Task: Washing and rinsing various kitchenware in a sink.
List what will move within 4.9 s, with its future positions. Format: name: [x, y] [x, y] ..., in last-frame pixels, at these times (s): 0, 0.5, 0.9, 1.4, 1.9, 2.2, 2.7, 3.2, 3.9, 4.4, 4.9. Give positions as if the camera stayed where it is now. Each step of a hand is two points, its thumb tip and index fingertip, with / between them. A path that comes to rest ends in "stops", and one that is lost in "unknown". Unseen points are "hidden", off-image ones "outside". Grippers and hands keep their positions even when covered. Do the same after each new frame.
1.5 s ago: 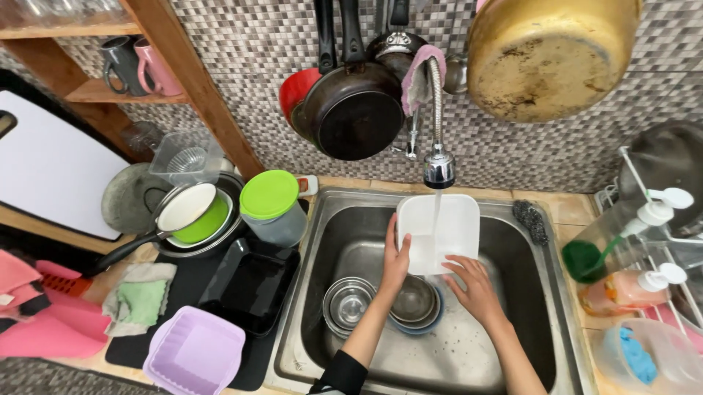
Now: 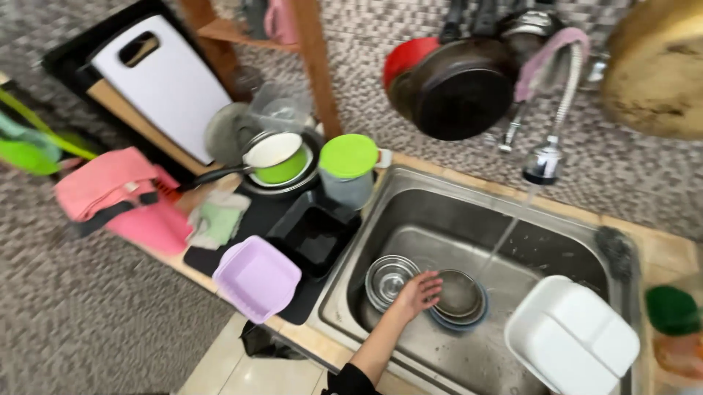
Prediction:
white divided tray: [571, 336] [487, 301] [417, 272] [326, 234] [298, 225] [302, 225] stops
purple plastic basket: [257, 278] [257, 278] [257, 278] [259, 278] [260, 280] [255, 271] [262, 276] [255, 278] [230, 271] [238, 274] [238, 274]
left hand: [427, 273]/[437, 274] [413, 278]/[421, 278] [377, 274]/[386, 272] [227, 270]/[210, 257] [214, 276]/[205, 265] [213, 254]/[208, 244] [213, 264]/[209, 258] [210, 267]/[200, 261] [208, 289]/[206, 282] [287, 310]/[294, 304] [346, 308]/[353, 304]

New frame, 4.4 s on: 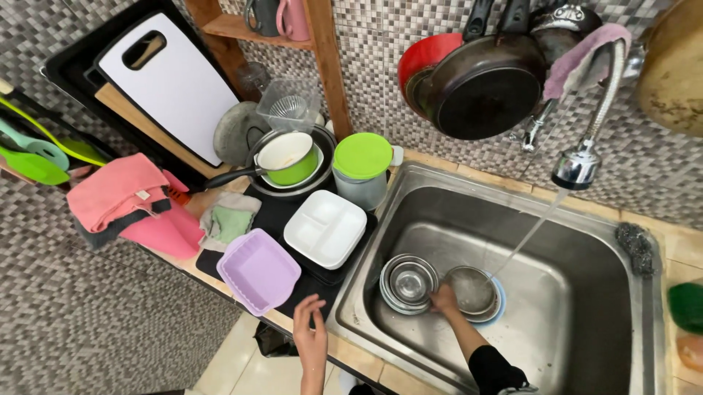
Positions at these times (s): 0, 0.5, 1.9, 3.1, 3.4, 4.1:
dull steel bowl: [470, 290] [475, 285] [478, 294] [510, 323] [511, 318] [516, 329]
shiny steel bowl: hidden hidden hidden [478, 318] [480, 309] [489, 303]
left hand: [316, 309]/[323, 303] [374, 309]/[381, 305] [465, 311]/[466, 301] [475, 286]/[500, 304] [471, 283]/[499, 299] [481, 288]/[484, 287]
right hand: [426, 289]/[432, 295] [479, 286]/[490, 279] [494, 298]/[517, 296] [532, 335]/[540, 327] [537, 327]/[555, 305] [548, 331]/[560, 323]

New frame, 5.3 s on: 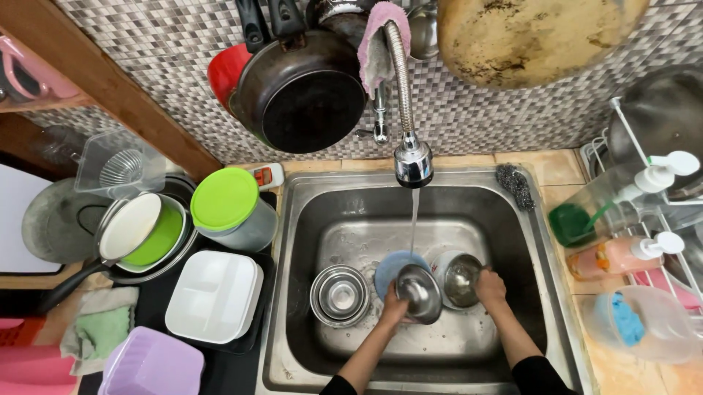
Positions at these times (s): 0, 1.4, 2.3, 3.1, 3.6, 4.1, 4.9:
light blue plastic bowl: [395, 273] [395, 273] [399, 286] [413, 240] [372, 273] [423, 285] [391, 244]
dull steel bowl: [461, 281] [463, 299] hidden hidden hidden hidden hidden
shiny steel bowl: [417, 293] [461, 272] [447, 285] stops
left hand: [408, 296]/[398, 277] [447, 287]/[443, 285] [393, 308]/[394, 307] [395, 258]/[391, 242] [370, 279]/[352, 259] [397, 269]/[409, 263] [359, 258]/[360, 245]
right hand: [478, 282]/[487, 273] [486, 282]/[480, 284] [420, 270]/[421, 260] [439, 253]/[444, 247] [404, 273]/[400, 267] [430, 301]/[426, 276] [436, 240]/[426, 228]

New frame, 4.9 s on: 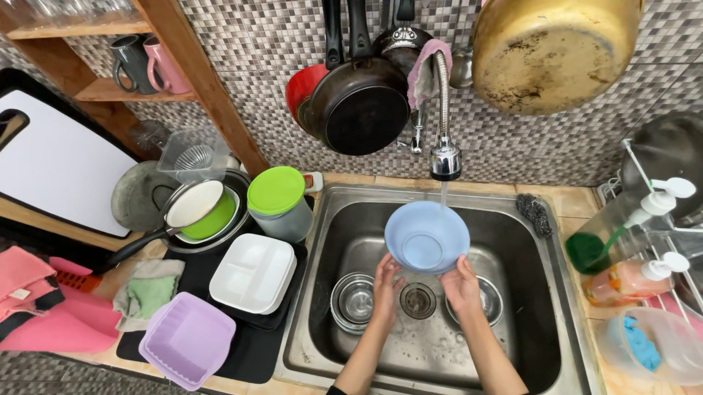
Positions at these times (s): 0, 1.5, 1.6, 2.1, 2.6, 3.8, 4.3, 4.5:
light blue plastic bowl: [426, 237] [446, 290] [443, 292] [430, 310] [413, 298] [251, 267] stops
left hand: [390, 263]/[391, 253] [402, 295]/[412, 295] [400, 294]/[410, 297] [382, 301]/[397, 302] [351, 301]/[371, 304] [241, 293]/[215, 273] [227, 299]/[202, 290] [205, 323]/[185, 316]
right hand: [463, 255]/[454, 244] [480, 274]/[472, 273] [478, 275]/[472, 275] [461, 290]/[458, 290] [445, 291]/[439, 288] [398, 311]/[396, 302] [387, 303]/[395, 306] [379, 306]/[390, 311]

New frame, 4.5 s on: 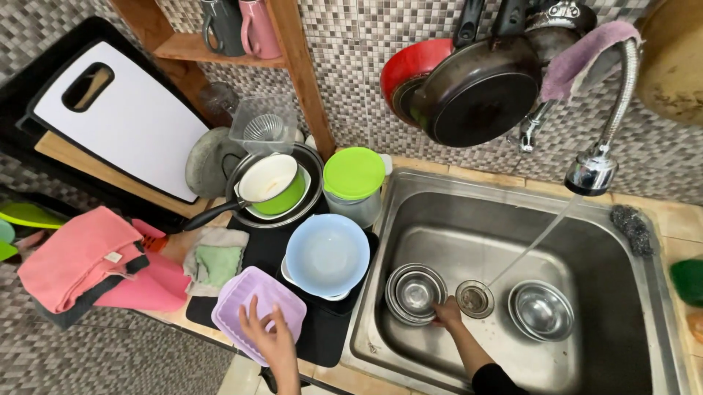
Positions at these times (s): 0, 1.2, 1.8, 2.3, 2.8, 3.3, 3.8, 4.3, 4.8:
stack of nested steel bowls: [416, 293] [486, 266] [484, 260] stops
white bowl with green patterned rim: hidden [412, 292] [411, 291] [444, 278] [538, 239] [542, 248] [496, 261] [541, 266] [525, 254]
left hand: [278, 305]/[256, 294] [266, 330]/[255, 322] [270, 322]/[259, 314] [272, 316]/[266, 308] [440, 267]/[440, 252] [520, 259]/[519, 249] [478, 267]/[466, 251] [510, 280]/[519, 274] [510, 254]/[494, 233]
right hand: [429, 297]/[438, 303] [487, 285]/[491, 287] [431, 291]/[436, 304] [461, 280]/[466, 275] [560, 268]/[567, 276] [557, 280]/[565, 270] [520, 286]/[513, 292] [559, 300]/[569, 315] [522, 300]/[521, 285]

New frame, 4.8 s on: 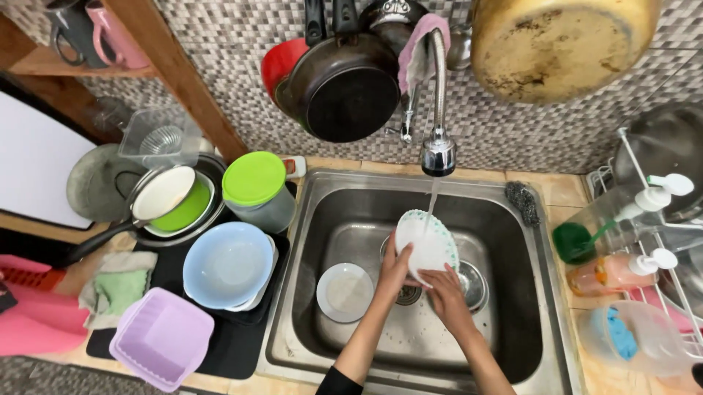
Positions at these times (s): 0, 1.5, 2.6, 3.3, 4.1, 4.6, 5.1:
white bowl with green patterned rim: [426, 247] [396, 239] [452, 249] [407, 250] [411, 250] [428, 252] [417, 245]
left hand: [407, 249]/[396, 230] [355, 244]/[368, 236] [412, 235]/[420, 235] [382, 247]/[390, 242] [389, 250]/[396, 246] [410, 244]/[420, 245] [375, 238]/[394, 233]
right hand: [424, 291]/[421, 277] [439, 232]/[424, 228] [493, 263]/[482, 245] [423, 251]/[434, 225] [437, 233]/[438, 222] [416, 237]/[416, 218] [453, 239]/[451, 226]

